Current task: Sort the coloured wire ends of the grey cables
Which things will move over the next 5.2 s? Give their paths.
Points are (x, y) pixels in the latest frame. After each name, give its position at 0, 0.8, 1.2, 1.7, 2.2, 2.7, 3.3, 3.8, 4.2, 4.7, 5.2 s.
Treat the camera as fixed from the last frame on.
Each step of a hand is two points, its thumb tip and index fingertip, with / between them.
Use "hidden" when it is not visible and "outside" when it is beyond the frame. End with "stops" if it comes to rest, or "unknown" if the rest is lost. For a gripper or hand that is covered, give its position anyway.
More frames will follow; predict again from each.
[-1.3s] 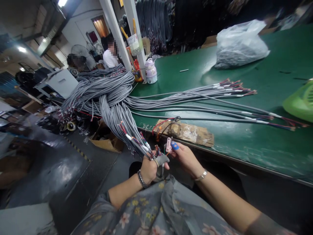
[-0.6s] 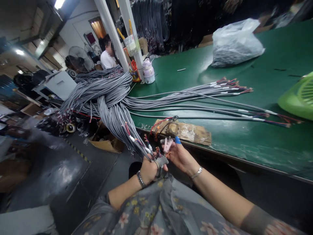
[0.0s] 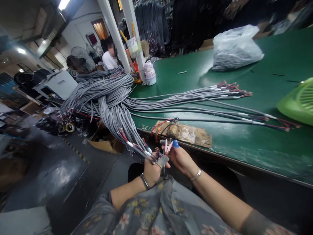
bunch of grey cables with coloured wire ends: (143, 151) (143, 155) (141, 155) (149, 154) (134, 163) (146, 161) (141, 152) (139, 151) (148, 152) (142, 153) (147, 154)
left hand: (167, 155)/(168, 165) (167, 158)/(167, 169) (162, 164)/(161, 158) (170, 171)/(164, 163) (153, 167)/(157, 166) (170, 176)/(167, 177) (164, 164)/(160, 169) (160, 160)/(158, 168) (169, 174)/(162, 175) (163, 164)/(160, 174) (169, 173)/(164, 174)
right hand: (172, 141)/(162, 146) (174, 139)/(164, 145) (184, 152)/(177, 152) (162, 167)/(161, 164) (180, 164)/(181, 162) (166, 165)/(167, 165) (160, 163)/(162, 164) (161, 164)/(158, 161) (159, 165)/(163, 165) (171, 165)/(164, 161) (162, 165)/(166, 165)

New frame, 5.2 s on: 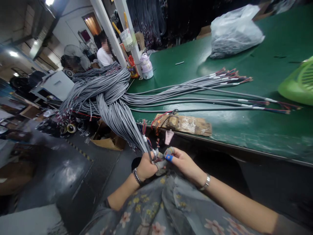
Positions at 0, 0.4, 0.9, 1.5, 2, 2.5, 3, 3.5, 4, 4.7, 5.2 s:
bunch of grey cables with coloured wire ends: (148, 148) (139, 145) (142, 146) (143, 146) (145, 148) (144, 146) (144, 147) (143, 146) (142, 146) (145, 147) (142, 146)
left hand: (171, 164)/(166, 165) (160, 151)/(158, 157) (165, 156)/(163, 164) (165, 155)/(163, 163) (168, 161)/(162, 168) (166, 157)/(163, 165) (165, 156)/(162, 166) (166, 154)/(163, 164) (163, 153)/(161, 164) (165, 157)/(159, 166) (164, 155)/(159, 165)
right hand: (163, 157)/(167, 157) (172, 150)/(176, 153) (162, 155)/(162, 155) (163, 153)/(166, 157) (161, 156)/(161, 156) (164, 154)/(166, 157) (163, 154)/(162, 153) (162, 151)/(164, 154) (167, 149)/(167, 152) (161, 153)/(163, 154) (171, 143)/(174, 147)

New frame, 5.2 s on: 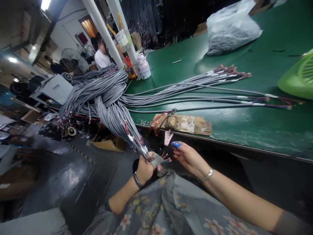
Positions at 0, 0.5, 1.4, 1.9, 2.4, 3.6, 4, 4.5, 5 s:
bunch of grey cables with coloured wire ends: (141, 148) (145, 143) (145, 143) (143, 143) (145, 144) (145, 142) (142, 143) (144, 142) (141, 147)
left hand: (164, 156)/(159, 166) (168, 151)/(166, 161) (168, 152)/(164, 162) (167, 150)/(163, 159) (168, 151)/(164, 162) (168, 149)/(164, 160) (164, 151)/(163, 161) (167, 147)/(164, 157) (162, 152)/(162, 161)
right hand: (170, 143)/(174, 147) (170, 133)/(164, 140) (171, 130)/(163, 137) (173, 132)/(165, 140) (172, 129)/(164, 135) (172, 130)/(163, 136) (170, 134)/(163, 138) (171, 132)/(162, 137) (173, 142)/(164, 147)

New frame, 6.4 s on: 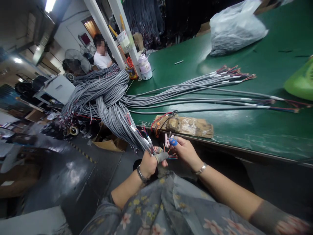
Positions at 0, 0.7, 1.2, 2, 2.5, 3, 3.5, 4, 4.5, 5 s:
bunch of grey cables with coloured wire ends: (146, 142) (146, 144) (144, 146) (144, 150) (144, 148) (146, 150) (149, 149) (142, 148) stops
left hand: (169, 152)/(164, 162) (168, 152)/(164, 163) (166, 149)/(165, 160) (168, 155)/(165, 164) (166, 153)/(166, 164) (169, 158)/(167, 167) (173, 163)/(168, 170) (163, 155)/(163, 165) (162, 154)/(163, 164) (165, 155)/(162, 166)
right hand: (170, 137)/(169, 145) (172, 131)/(163, 139) (173, 134)/(164, 141) (168, 149)/(167, 154) (169, 156)/(168, 154) (163, 154)/(166, 156) (162, 151)/(166, 154) (164, 153)/(163, 154) (162, 152)/(166, 156) (161, 152)/(163, 155)

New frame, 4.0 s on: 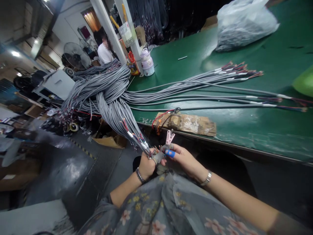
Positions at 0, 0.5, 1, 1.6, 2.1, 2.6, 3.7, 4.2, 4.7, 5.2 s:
bunch of grey cables with coloured wire ends: (143, 145) (143, 145) (144, 145) (141, 145) (145, 135) (148, 136) (146, 138) (142, 144) (146, 145) (144, 147)
left hand: (164, 152)/(163, 162) (163, 151)/(163, 161) (166, 152)/(163, 163) (161, 151)/(160, 160) (168, 147)/(162, 153) (172, 149)/(164, 154) (171, 146)/(164, 155) (164, 149)/(164, 158) (168, 147)/(167, 158) (168, 151)/(166, 159)
right hand: (165, 151)/(164, 152) (164, 149)/(167, 153) (162, 150)/(164, 152) (175, 142)/(172, 146) (175, 133)/(168, 141) (174, 130)/(163, 136) (173, 131)/(164, 137) (171, 134)/(165, 137) (172, 131)/(165, 137) (172, 142)/(166, 148)

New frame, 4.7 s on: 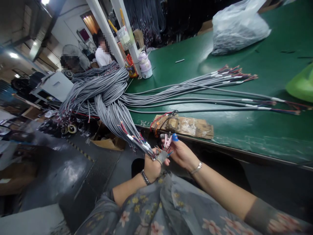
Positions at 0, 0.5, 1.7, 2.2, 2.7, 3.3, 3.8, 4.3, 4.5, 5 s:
bunch of grey cables with coloured wire ends: (144, 148) (143, 150) (140, 149) (140, 148) (140, 148) (141, 141) (143, 140) (143, 142) (141, 146) (145, 144)
left hand: (166, 150)/(166, 161) (167, 154)/(165, 162) (162, 154)/(163, 164) (160, 153)/(161, 162) (160, 152)/(161, 162) (165, 152)/(162, 158) (168, 151)/(163, 158) (167, 153)/(163, 161) (165, 154)/(162, 161) (167, 150)/(164, 160)
right hand: (171, 134)/(163, 139) (170, 145)/(164, 151) (162, 153)/(165, 157) (163, 153)/(164, 156) (162, 152)/(164, 156) (171, 134)/(163, 141) (171, 135)/(163, 140) (173, 132)/(164, 140) (169, 135)/(164, 139) (171, 133)/(163, 140)

